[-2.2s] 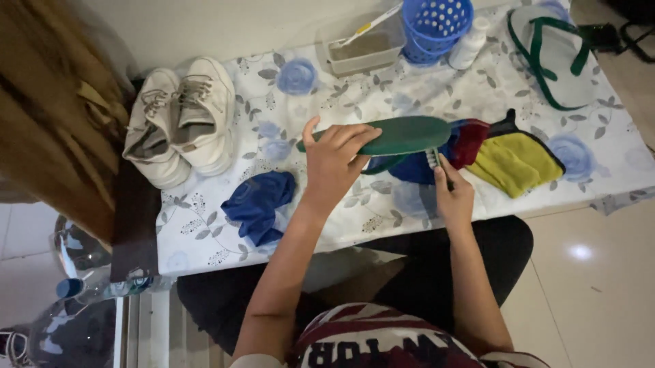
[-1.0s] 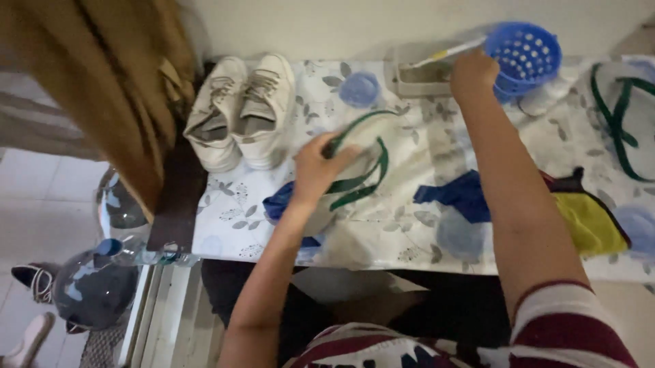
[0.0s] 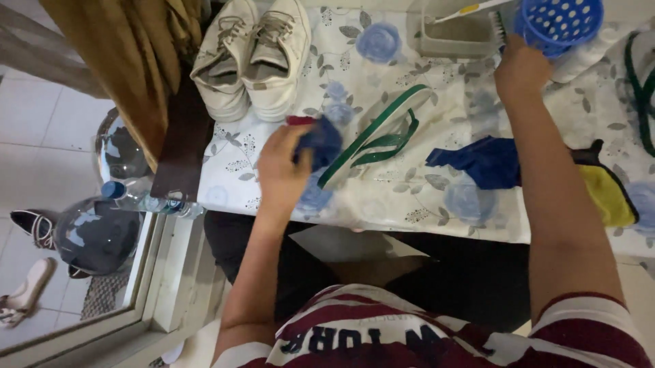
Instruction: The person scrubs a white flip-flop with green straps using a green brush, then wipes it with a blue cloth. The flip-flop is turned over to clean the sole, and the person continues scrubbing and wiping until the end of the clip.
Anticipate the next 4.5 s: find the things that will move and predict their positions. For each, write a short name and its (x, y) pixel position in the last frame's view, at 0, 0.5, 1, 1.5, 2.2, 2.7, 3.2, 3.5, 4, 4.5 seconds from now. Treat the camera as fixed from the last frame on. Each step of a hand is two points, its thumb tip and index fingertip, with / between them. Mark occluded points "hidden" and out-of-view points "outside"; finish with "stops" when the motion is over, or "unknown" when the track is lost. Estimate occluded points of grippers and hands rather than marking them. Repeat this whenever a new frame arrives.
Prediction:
green scrub brush: (498, 29) (497, 30) (500, 31) (501, 34) (501, 32) (497, 27) (483, 34) (482, 33) hidden hidden
blue cloth with red edge: (317, 143) (325, 139) (328, 160) (329, 174) (322, 169) (338, 168) (323, 167) (352, 113) (361, 131) (383, 106)
left hand: (309, 154)/(314, 130) (323, 148)/(314, 137) (344, 174)/(345, 151) (354, 199)/(351, 175) (327, 162)/(326, 170) (354, 183)/(348, 171) (322, 153)/(303, 142) (357, 130)/(348, 116) (369, 129)/(362, 119) (394, 90)/(386, 78)
right hand: (514, 60)/(509, 44) (509, 64)/(510, 48) (507, 66)/(511, 44) (502, 73)/(512, 38) (508, 56)/(511, 49) (508, 52)/(505, 38) (497, 61)/(497, 47) (495, 58)/(491, 47) (491, 59)/(491, 38) (490, 66)/(488, 51)

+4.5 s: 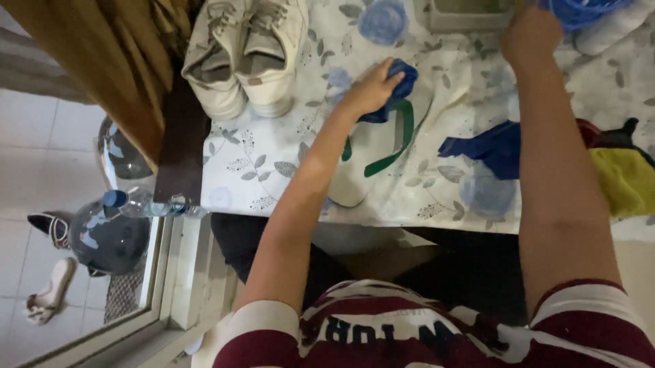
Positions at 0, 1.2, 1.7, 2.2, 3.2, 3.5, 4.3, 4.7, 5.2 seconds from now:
white flip-flop with green straps: (379, 143) (379, 143) (379, 143) (379, 143) (369, 123) (310, 139) (403, 137) (425, 141) (514, 166)
blue cloth with red edge: (391, 87) (438, 30) (459, 85) (442, 116) (447, 121) (418, 109) (355, 83) (365, 100) (384, 121)
left hand: (403, 72)/(394, 57) (434, 33)/(440, 8) (469, 133)/(465, 108) (438, 178)/(438, 158) (356, 126)/(356, 112) (307, 151)/(313, 144) (371, 126)/(376, 119) (333, 147)/(346, 146) (312, 163)/(326, 162)
right hand: (515, 35)/(513, 17) (538, 18)/outside unknown

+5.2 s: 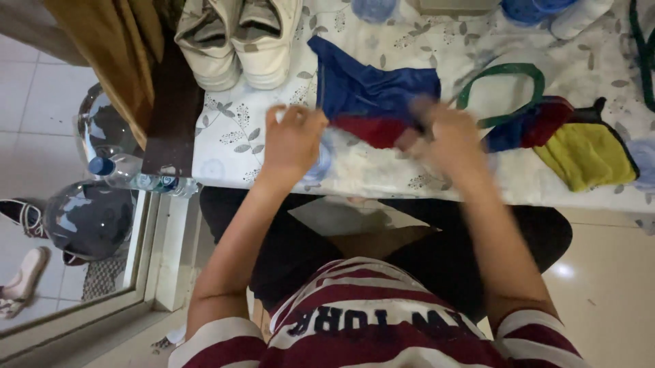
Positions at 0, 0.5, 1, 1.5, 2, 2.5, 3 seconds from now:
white flip-flop with green straps: (493, 100) (493, 100) (493, 100) (493, 100) (572, 80) (398, 80) (393, 65)
blue cloth with red edge: (374, 97) (380, 60) (380, 41) (384, 103) (381, 100) (370, 76) (370, 76)
right hand: (440, 140)/(442, 98) (501, 7)/(491, 16) (476, 83)/(477, 86) (471, 136)/(503, 125) (577, 84)/(600, 66) (417, 110)/(431, 94) outside

